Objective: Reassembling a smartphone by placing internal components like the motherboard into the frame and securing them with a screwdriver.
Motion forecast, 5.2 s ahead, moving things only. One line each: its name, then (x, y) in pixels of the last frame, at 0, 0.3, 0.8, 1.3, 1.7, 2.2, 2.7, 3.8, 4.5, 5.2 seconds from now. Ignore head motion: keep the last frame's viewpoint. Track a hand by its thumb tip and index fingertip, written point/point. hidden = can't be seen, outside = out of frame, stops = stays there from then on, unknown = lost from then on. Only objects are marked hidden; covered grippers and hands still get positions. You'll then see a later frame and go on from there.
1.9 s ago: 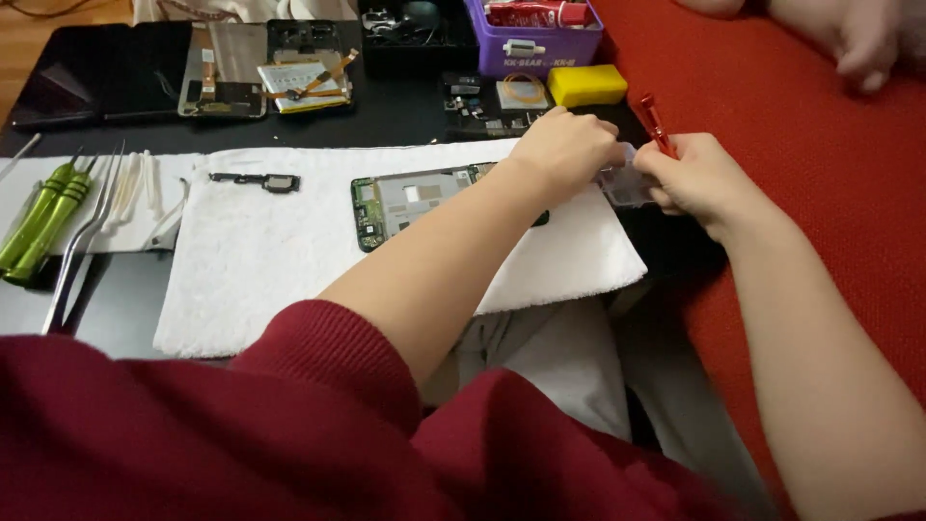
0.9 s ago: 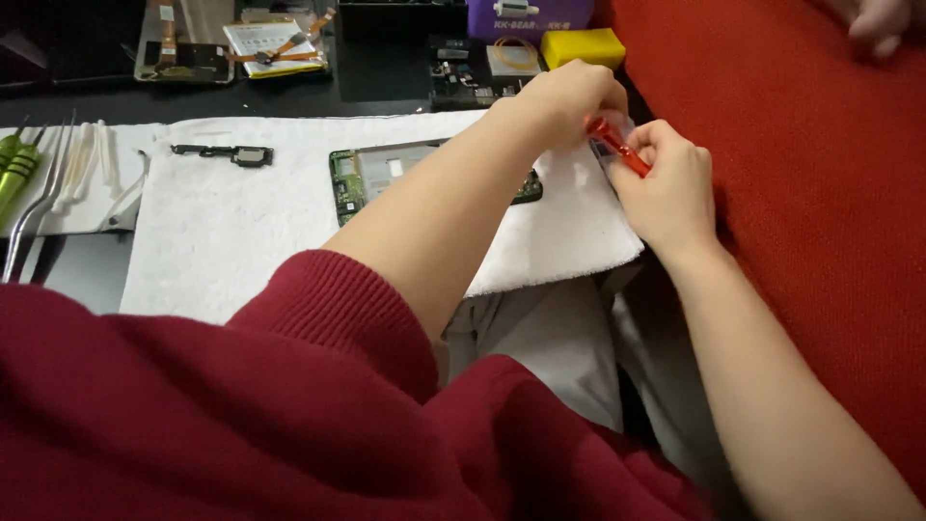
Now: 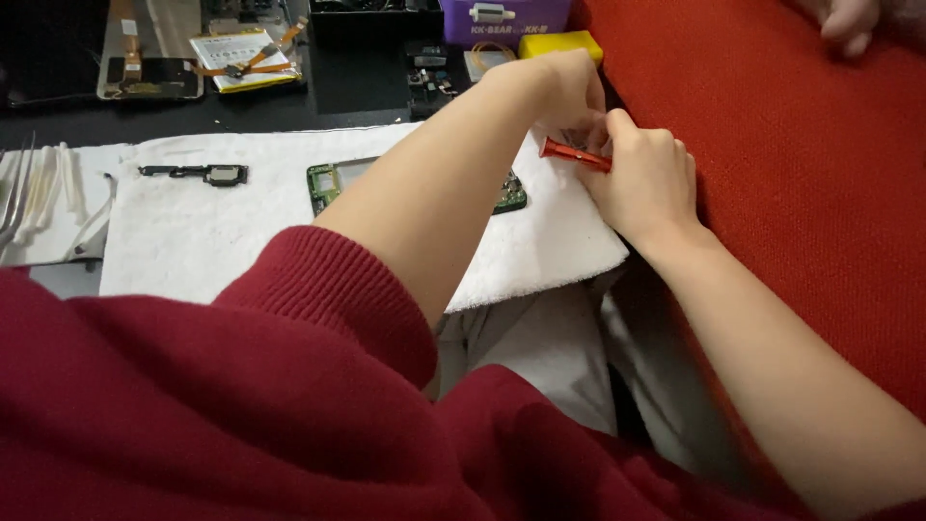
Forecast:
red screwdriver: (596, 161) (597, 160) (638, 157) (607, 166) (699, 126) (586, 160) (584, 124) (560, 131) (580, 125) (605, 121)
clear plastic compartment box: (582, 139) (576, 139) (600, 157) (592, 144) (590, 172) (590, 172) (590, 172) (590, 172) hidden hidden
smartphone frame: (414, 188) (414, 188) (414, 188) (414, 188) (434, 177) (432, 187) (421, 185) (410, 186) stops
green motherboard with copper shielding: (508, 188) (508, 188) (508, 188) (508, 188) (508, 188) (508, 188) (508, 188) (508, 188) (481, 168) (470, 134)
left hand: (595, 122)/(595, 136) (597, 123)/(594, 133) (578, 135)/(595, 136) (554, 129)/(587, 137) (435, 250)/(396, 148) (421, 231)/(383, 148) (397, 219)/(375, 152) (470, 150)/(440, 111) (499, 211)/(474, 106) (462, 106)/(457, 88)
right hand: (575, 161)/(608, 139) (582, 163)/(600, 139) (620, 151)/(611, 137) (612, 170)/(599, 168) (695, 70)/(645, 52) (531, 124)/(547, 123) (552, 98)/(535, 132) (526, 116)/(512, 130) (549, 103)/(533, 129) (594, 96)/(568, 116)

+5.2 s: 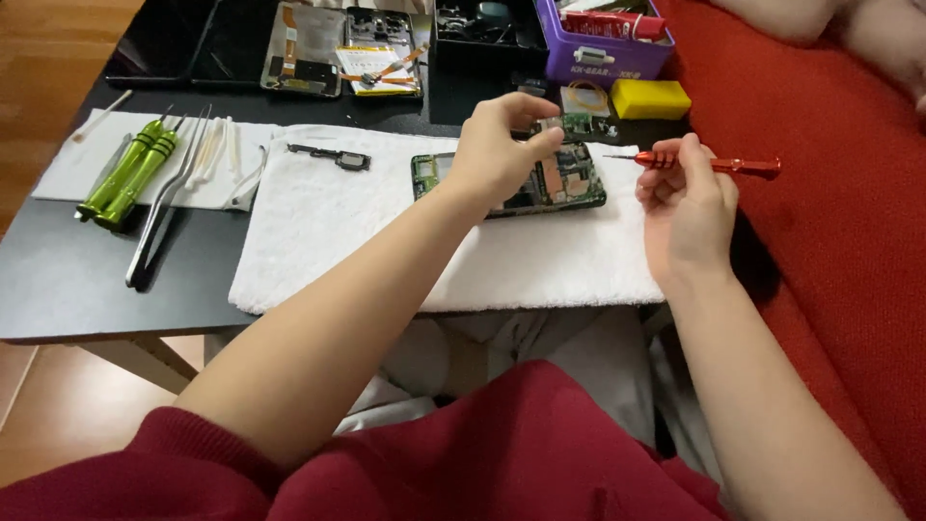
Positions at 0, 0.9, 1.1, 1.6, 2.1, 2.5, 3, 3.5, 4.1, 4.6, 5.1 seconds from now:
red screwdriver: (694, 162) (684, 165) (682, 166) (678, 166) (676, 166) (678, 167) (674, 167) (672, 167) (683, 162) (615, 187) (627, 181)
smartphone frame: (508, 181) (508, 181) (508, 181) (508, 181) (508, 181) (508, 181) (508, 181) (508, 181) (508, 181) (506, 193) (538, 203)
green motherboard with copper shielding: (567, 156) (311, 218) (336, 236) stops
small green charging board: (424, 177) (424, 177) (424, 177) (424, 177) (434, 186) (438, 184) (429, 186) (429, 182) (384, 129) (383, 125) (401, 115)
left hand: (562, 132)/(559, 116) (317, 181)/(308, 171) (394, 180)/(390, 156) (442, 220)/(426, 177) (447, 222)/(439, 176) (447, 221)/(446, 191) (440, 221)/(425, 179) (438, 221)/(425, 177) (379, 108)/(363, 97) (367, 107)/(388, 104) (380, 112)/(395, 106)
right hand: (687, 139)/(659, 153) (673, 141)/(648, 155) (664, 145)/(642, 160) (656, 144)/(637, 160) (652, 144)/(636, 160) (651, 146)/(635, 161) (650, 146)/(633, 162) (647, 148)/(632, 164) (666, 136)/(637, 147) (586, 199)/(578, 180) (625, 212)/(596, 171)

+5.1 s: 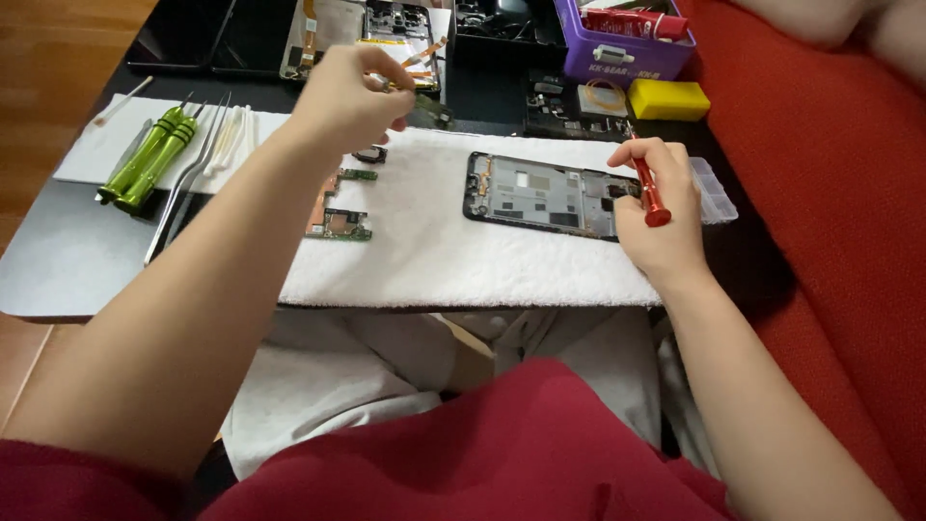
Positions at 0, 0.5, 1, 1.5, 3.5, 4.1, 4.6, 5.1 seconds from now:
red screwdriver: (645, 178) (655, 178) (660, 182) (662, 181) (753, 119) outside (95, 118) (127, 148)
smartphone frame: (556, 197) (560, 206) (560, 211) (558, 212) (657, 160) stops
small green charging board: (421, 106) (454, 146) (477, 111) (526, 39) stops
left hand: (401, 101)/(414, 96) (414, 130)/(429, 128) (468, 123)/(423, 48) (455, 130)/(412, 57) (698, 167)/(658, 113) (190, 38)/(188, 39) (91, 149)/(58, 152) (76, 166)/(116, 159)
right hand: (642, 209)/(614, 167) (653, 213)/(622, 171) (648, 211)/(623, 168) (632, 192)/(619, 167) (812, 97)/(793, 75) (608, 203)/(537, 134) (443, 358)/(391, 371) (344, 365)/(306, 375)

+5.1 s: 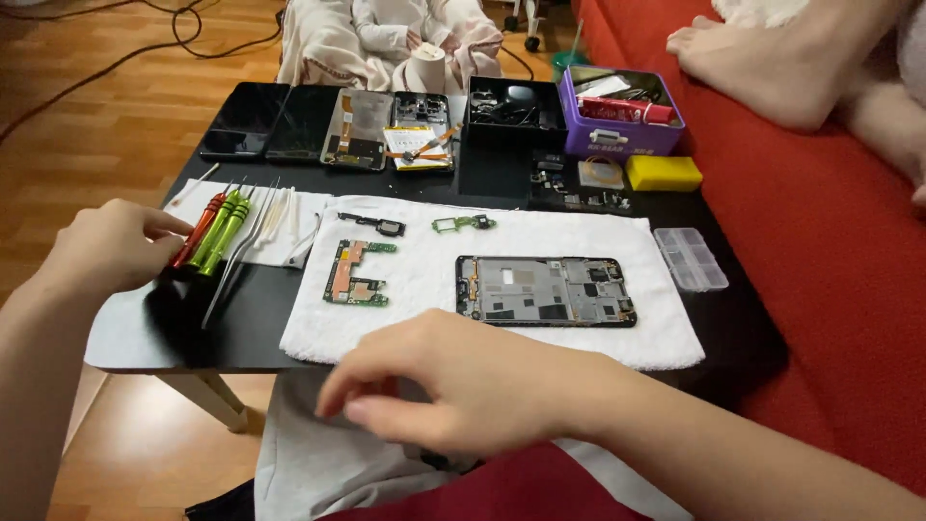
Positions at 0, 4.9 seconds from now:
left hand: (164, 244)/(192, 235) (516, 338)/(494, 240)

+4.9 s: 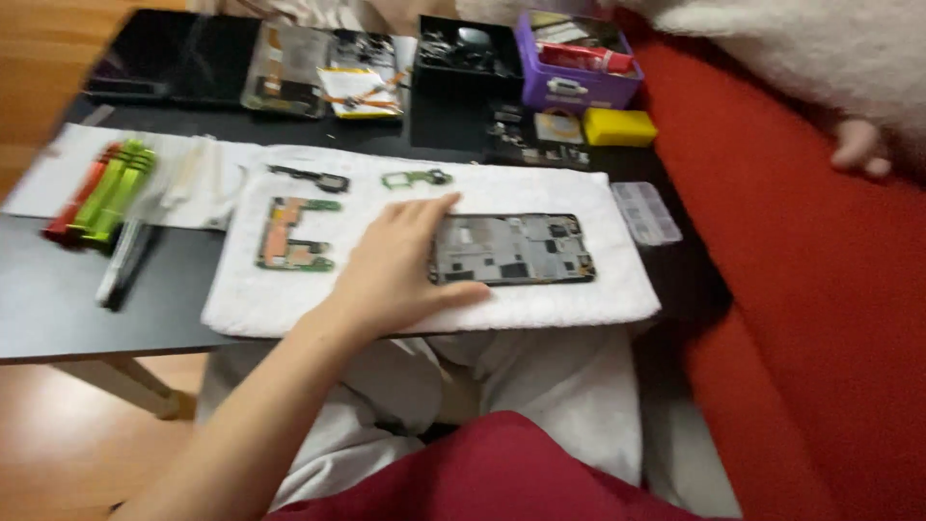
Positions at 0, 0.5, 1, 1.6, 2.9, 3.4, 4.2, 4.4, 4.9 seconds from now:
smartphone frame: (511, 249) (512, 254) (506, 252) (500, 252) stops
left hand: (486, 300)/(459, 197) (480, 294)/(456, 198) (473, 297)/(461, 195) (470, 288)/(453, 204) (473, 285)/(452, 196) (475, 281)/(454, 201) (473, 275)/(457, 217) (474, 291)/(462, 216) (473, 290)/(459, 213)

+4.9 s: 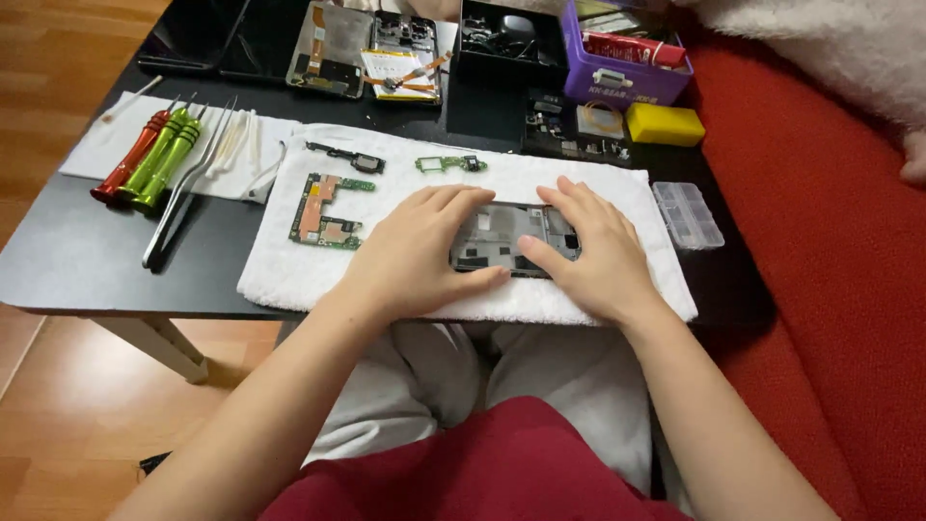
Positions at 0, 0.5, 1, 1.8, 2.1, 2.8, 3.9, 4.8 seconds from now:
left hand: (502, 273)/(493, 196) (504, 271)/(493, 189) (505, 264)/(496, 200) (503, 262)/(498, 206) (502, 254)/(497, 220) (510, 245)/(503, 227) (503, 238)/(501, 213) (498, 227)/(491, 232)
right hand: (519, 240)/(540, 194) (517, 242)/(539, 198) (498, 282)/(533, 195) stops

